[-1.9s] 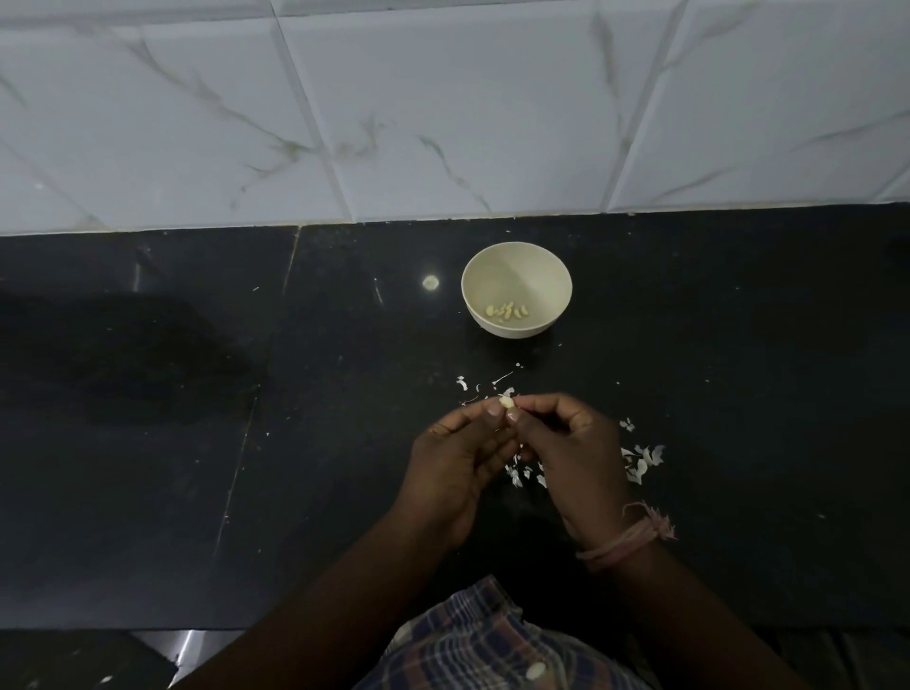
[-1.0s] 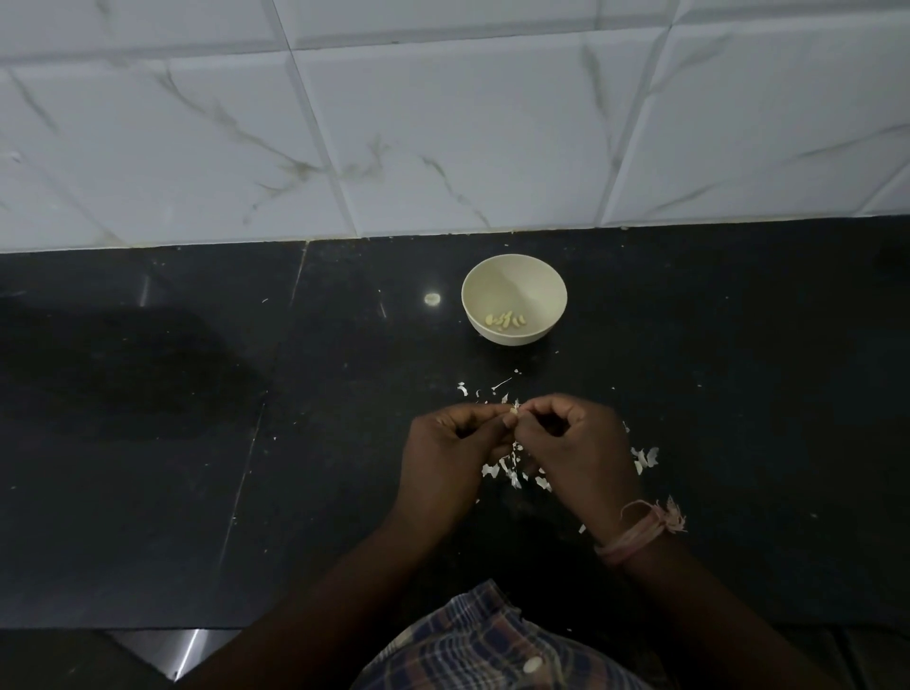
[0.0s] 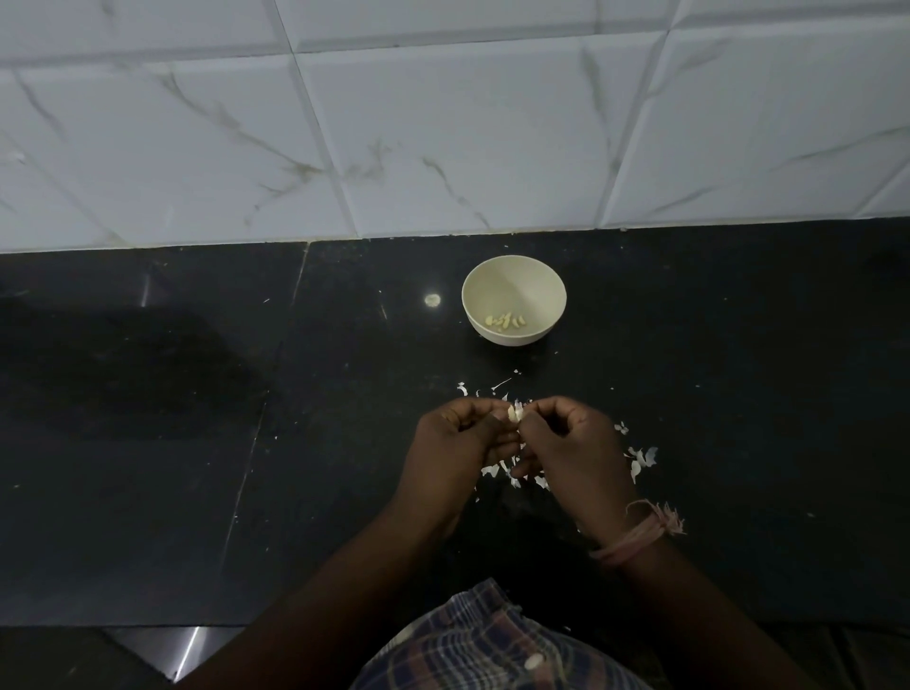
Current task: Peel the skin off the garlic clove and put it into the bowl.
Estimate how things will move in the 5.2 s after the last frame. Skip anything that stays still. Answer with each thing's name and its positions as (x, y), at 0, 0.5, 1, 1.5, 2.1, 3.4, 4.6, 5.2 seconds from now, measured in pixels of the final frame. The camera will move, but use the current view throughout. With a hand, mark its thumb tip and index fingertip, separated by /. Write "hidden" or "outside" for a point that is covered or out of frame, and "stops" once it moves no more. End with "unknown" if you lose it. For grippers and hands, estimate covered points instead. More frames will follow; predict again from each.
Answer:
garlic clove: (515, 413) (499, 409) (499, 406) (501, 405) (506, 413) (490, 411) (502, 414) (502, 408)
left hand: (503, 415)/(515, 415) (489, 413)/(500, 406) (490, 411)/(498, 398) (494, 409)/(498, 396) (497, 416)/(504, 405) (491, 422)/(494, 396) (498, 418)/(494, 380) (498, 418)/(488, 379)
right hand: (520, 412)/(515, 423) (537, 413)/(530, 414) (528, 404)/(531, 415) (511, 417)/(506, 406) (510, 419)/(507, 419) (526, 403)/(533, 440) (504, 413)/(528, 393) (548, 411)/(546, 398)

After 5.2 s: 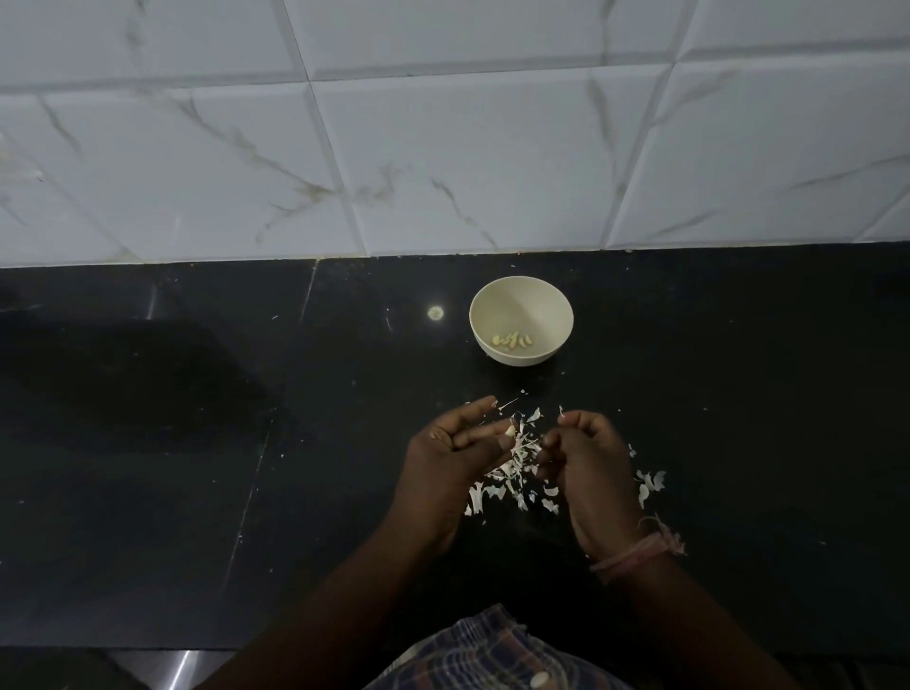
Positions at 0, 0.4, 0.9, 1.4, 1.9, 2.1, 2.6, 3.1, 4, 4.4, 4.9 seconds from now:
garlic clove: (510, 431) (506, 429) (509, 439) (502, 444) (491, 442) hidden hidden hidden (511, 419) (517, 415) (511, 422)
left hand: (507, 441)/(497, 401) (504, 443)/(494, 408) (503, 450)/(498, 428) (496, 453)/(496, 435) (482, 450)/(495, 447) (479, 429)/(519, 445) (479, 413)/(498, 423) (465, 393)/(511, 419) (502, 424)/(515, 420) (510, 425)/(525, 422) (489, 454)/(510, 429)
right hand: (556, 434)/(554, 421) (520, 433)/(543, 401) (527, 433)/(547, 408) (520, 457)/(515, 407) (529, 432)/(518, 414) (512, 431)/(498, 418) (462, 478)/(449, 466) (499, 435)/(493, 407) (519, 417)/(512, 413) (527, 410)/(520, 410) (521, 418)/(515, 410)

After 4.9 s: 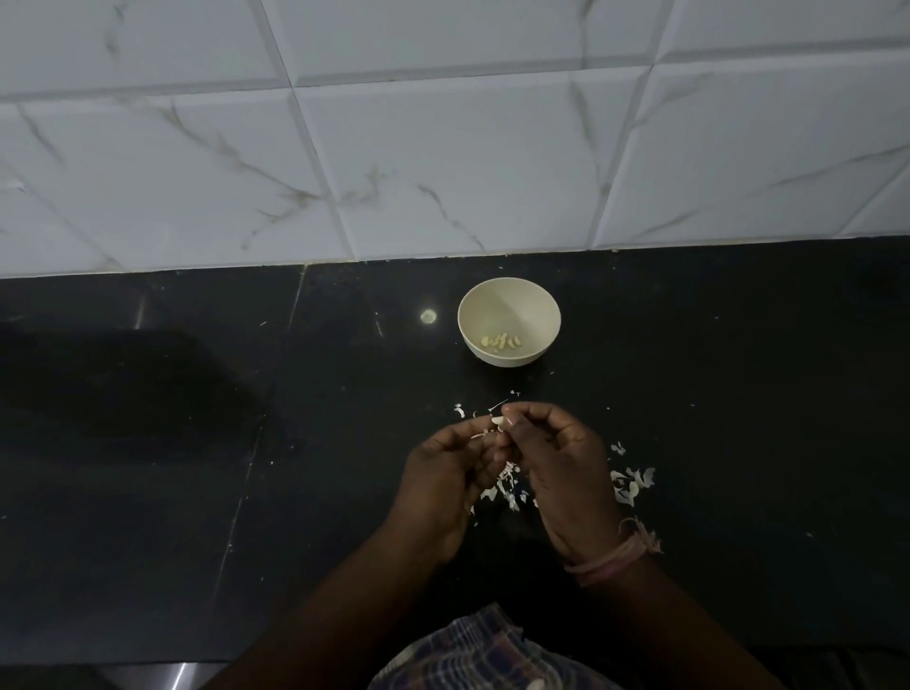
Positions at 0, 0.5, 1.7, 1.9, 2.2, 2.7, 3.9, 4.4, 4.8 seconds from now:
left hand: (478, 455)/(499, 429) (481, 451)/(488, 431) (498, 429)/(493, 406) (501, 428)/(496, 408) (496, 426)/(494, 410) (500, 432)/(499, 408) (498, 426)/(503, 411) (498, 431)/(499, 418) (493, 432)/(495, 421)
right hand: (509, 418)/(502, 410) (516, 416)/(519, 400) (511, 422)/(524, 401) (508, 423)/(524, 402) (507, 424)/(528, 413) (512, 423)/(542, 409) (514, 416)/(523, 371) (509, 433)/(522, 368) (505, 431)/(524, 414)

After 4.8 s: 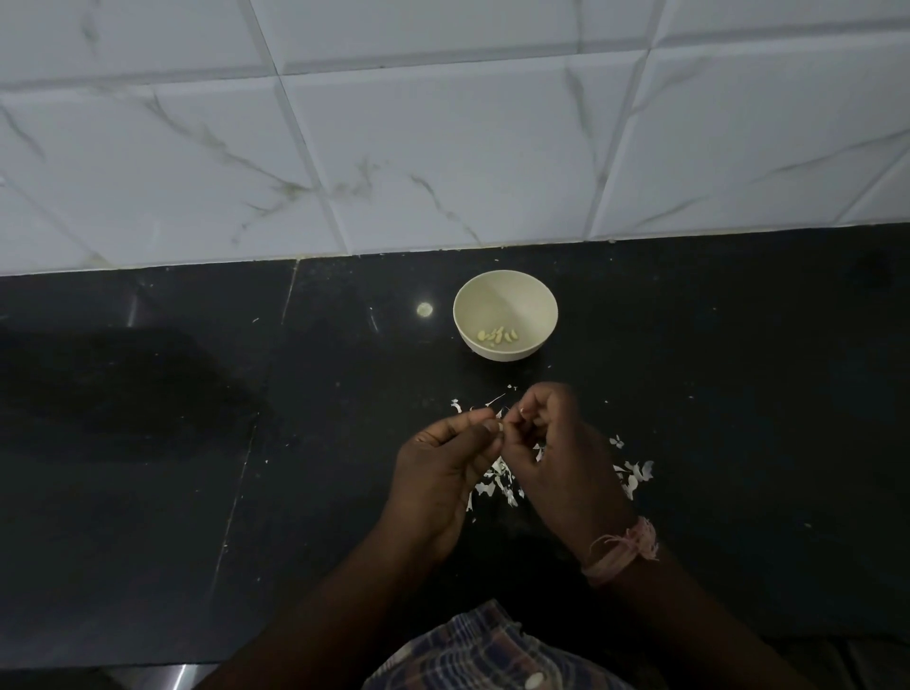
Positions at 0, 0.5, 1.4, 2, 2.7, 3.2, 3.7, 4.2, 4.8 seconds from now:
garlic clove: (499, 425) (505, 433) (506, 415) (515, 401) (504, 372) (500, 367) (509, 353) (504, 367) (501, 350)
left hand: (490, 429)/(492, 416) (494, 438)/(495, 421) (496, 418)/(493, 402) (505, 398)/(500, 383) (496, 372)/(493, 361) (495, 367)/(489, 355) (510, 355)/(514, 352) (507, 367)/(507, 363) (497, 354)/(494, 345)
right hand: (502, 427)/(521, 410) (515, 422)/(536, 409) (514, 411)/(507, 413) (526, 393)/(517, 410) (515, 374)/(508, 370) (547, 401)/(530, 395) (516, 364)/(513, 364) (510, 374)/(512, 374) (524, 362)/(520, 369)

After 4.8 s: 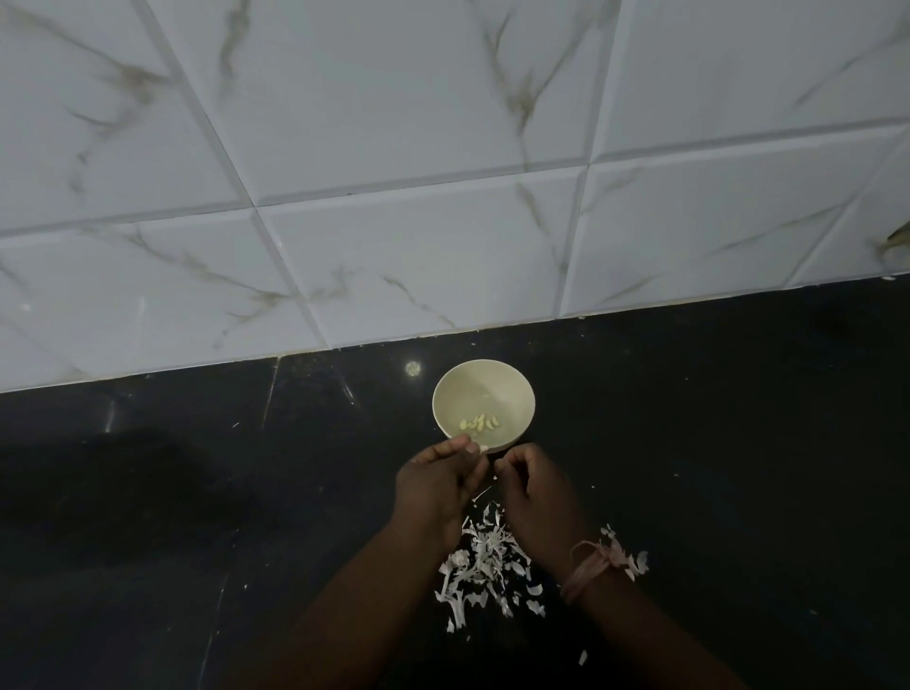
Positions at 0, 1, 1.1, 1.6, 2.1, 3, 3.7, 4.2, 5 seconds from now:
garlic clove: hidden hidden hidden (637, 563) (565, 551) (530, 565) (523, 555) (524, 543) (523, 565)
left hand: (477, 454)/(473, 445) (521, 535)/(537, 527) (534, 546)/(551, 541) (559, 565)/(581, 562) (556, 563)/(567, 558) (517, 565)/(525, 563) (513, 554)/(529, 561) (514, 545)/(526, 539) (517, 568)/(525, 560)
right hand: (504, 463)/(500, 471) (581, 544)/(574, 543) (634, 556)/(626, 558) (634, 574)/(632, 577) (575, 565)/(576, 556) (535, 563)/(526, 572) (527, 553)/(517, 569) (527, 542)/(516, 553) (554, 547)/(560, 583)

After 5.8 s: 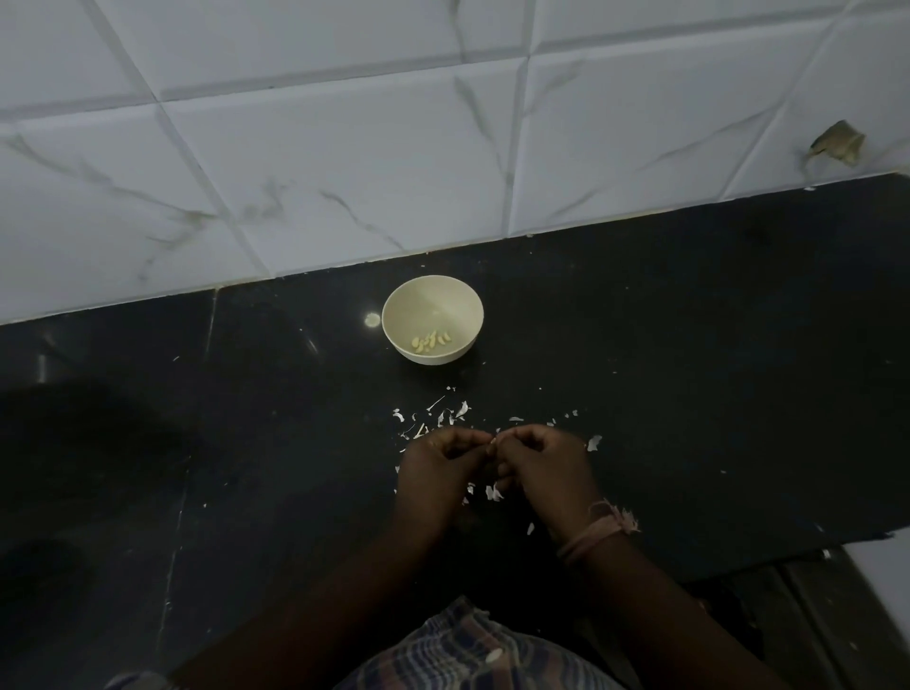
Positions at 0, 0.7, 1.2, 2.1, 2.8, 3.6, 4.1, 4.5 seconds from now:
garlic clove: (492, 444) (476, 438) (473, 441) (477, 445) (468, 436) (455, 437) stops
left hand: (489, 450)/(490, 444) (468, 442)/(477, 431) (462, 444)/(479, 433) (465, 451)/(477, 440) (464, 446)/(473, 429) (453, 445)/(465, 430) (453, 443)/(460, 441) (456, 440)/(469, 442)
right hand: (504, 442)/(495, 446) (483, 439)/(477, 444) (477, 444)/(468, 452) (482, 446)/(472, 456) (475, 435)/(464, 447) (477, 425)/(478, 435) (471, 437)/(464, 437) (470, 436)/(463, 435)

